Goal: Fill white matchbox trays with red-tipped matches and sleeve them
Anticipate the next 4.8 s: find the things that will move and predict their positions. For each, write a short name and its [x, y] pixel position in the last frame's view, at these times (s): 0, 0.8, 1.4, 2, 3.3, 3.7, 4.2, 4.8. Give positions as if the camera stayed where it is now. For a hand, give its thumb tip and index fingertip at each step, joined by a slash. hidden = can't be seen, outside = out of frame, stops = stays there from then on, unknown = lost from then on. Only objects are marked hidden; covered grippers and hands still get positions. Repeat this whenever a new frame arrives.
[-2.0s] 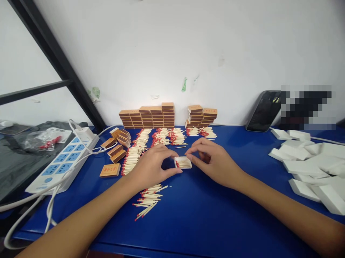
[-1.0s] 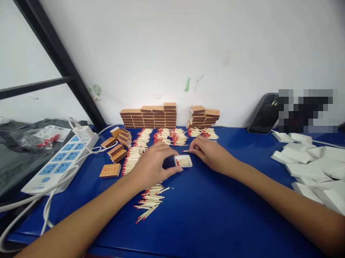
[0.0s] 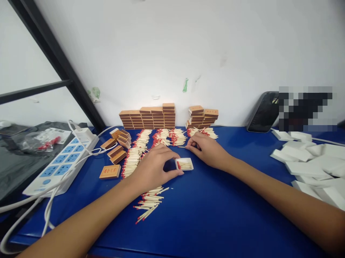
white matchbox tray: [185, 164] [179, 160] [180, 160] [180, 162] [179, 156] [186, 165] [188, 168] [182, 162]
small bunch of red-tipped matches: [182, 148] [184, 150] [183, 150] [191, 158] [196, 165] [186, 162] hidden hidden
left hand: [183, 174]/[180, 160] [179, 168]/[177, 155] [180, 169]/[177, 157] [181, 170]/[178, 158] [179, 165]/[176, 152] [185, 175]/[182, 161] [187, 177]/[184, 163] [182, 171]/[178, 158]
right hand: [187, 147]/[188, 149] [190, 150]/[192, 153] [188, 150]/[185, 150] [192, 151]/[192, 154] [199, 162]/[203, 167] [191, 160]/[190, 162] [190, 153]/[192, 156] [190, 148]/[192, 150]

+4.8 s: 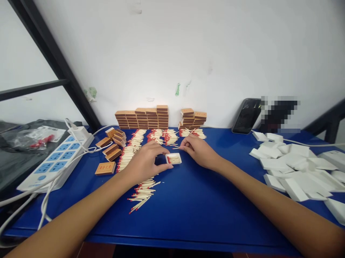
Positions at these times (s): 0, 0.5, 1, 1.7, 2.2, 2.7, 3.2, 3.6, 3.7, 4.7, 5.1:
red-tipped match: [176, 148] [174, 158] hidden hidden hidden hidden hidden hidden hidden hidden hidden
small bunch of red-tipped matches: hidden hidden hidden [177, 149] [181, 152] [187, 155] [188, 152] [181, 159] hidden hidden hidden
right hand: [181, 146]/[183, 148] [177, 150]/[176, 149] [177, 148]/[173, 146] [179, 150]/[179, 152] [184, 151]/[184, 153] [190, 154]/[193, 155] [192, 151]/[194, 154] [185, 158]/[187, 158] [186, 159]/[188, 157] [181, 163]/[183, 165] [190, 149]/[183, 149]

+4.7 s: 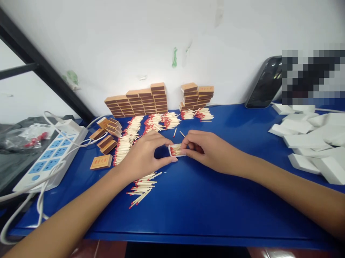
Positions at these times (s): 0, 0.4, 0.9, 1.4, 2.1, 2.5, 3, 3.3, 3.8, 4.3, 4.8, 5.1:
red-tipped match: [182, 134] [182, 134] [180, 140] [181, 141] [179, 145] hidden hidden hidden hidden hidden hidden hidden
small bunch of red-tipped matches: hidden hidden hidden hidden hidden hidden [202, 122] [205, 122] [204, 125] [203, 127] [178, 150] [177, 150]
right hand: [183, 152]/[186, 154] [192, 135]/[184, 136] [184, 136]/[180, 138] [187, 138]/[190, 141] [184, 141]/[187, 142] [183, 143]/[185, 145] [202, 121]/[206, 122] [203, 121]/[212, 123] [202, 123]/[207, 125] [205, 126]/[210, 129] [180, 147]/[181, 150] [181, 148]/[182, 151]

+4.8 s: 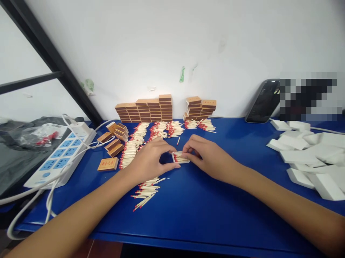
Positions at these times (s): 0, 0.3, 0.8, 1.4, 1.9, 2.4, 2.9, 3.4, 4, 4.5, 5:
red-tipped match: hidden hidden [208, 130] [209, 132] [209, 133] [182, 155] hidden hidden hidden hidden hidden
small bunch of red-tipped matches: hidden hidden hidden hidden hidden hidden [204, 128] [208, 132] [180, 156] [181, 156] hidden
right hand: [184, 153]/[185, 155] [186, 154]/[186, 157] [211, 132]/[210, 131] [213, 131]/[214, 134] [211, 133]/[214, 136] [187, 152]/[188, 155] [207, 131]/[207, 132] [212, 131]/[214, 135] [186, 154]/[186, 156] stops

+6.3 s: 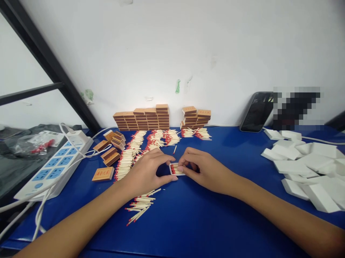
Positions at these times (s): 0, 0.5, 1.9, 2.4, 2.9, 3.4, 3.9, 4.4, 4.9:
red-tipped match: [175, 149] [175, 149] [175, 149] [175, 149] [175, 151] [194, 150] hidden hidden hidden
red-tipped match: hidden hidden [204, 141] [178, 165] hidden hidden hidden hidden hidden
left hand: [177, 179]/[176, 162] [177, 179]/[175, 166] [178, 179]/[173, 167] [178, 178]/[172, 167] [179, 179]/[175, 170] [180, 177]/[175, 169] [179, 177]/[174, 169] [178, 176]/[173, 167] [177, 174]/[172, 166]
right hand: [181, 166]/[180, 168] [179, 169]/[178, 172] [207, 140]/[209, 143] [186, 164]/[186, 170] [181, 154]/[175, 154] [195, 147]/[198, 150] [204, 138]/[206, 139] [206, 138]/[207, 140] [206, 139]/[208, 142]

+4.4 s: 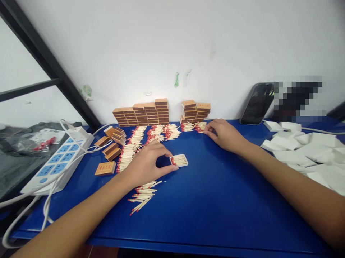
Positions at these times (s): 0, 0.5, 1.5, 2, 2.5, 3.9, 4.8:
small bunch of red-tipped matches: [202, 130] [201, 133] [201, 142] [199, 143] [184, 152] [180, 161] hidden
right hand: [206, 132]/[206, 134] [205, 133]/[207, 136] [205, 140]/[209, 143] [201, 141]/[206, 145] [188, 150]/[192, 154] [179, 165]/[175, 169] [201, 136]/[200, 132]

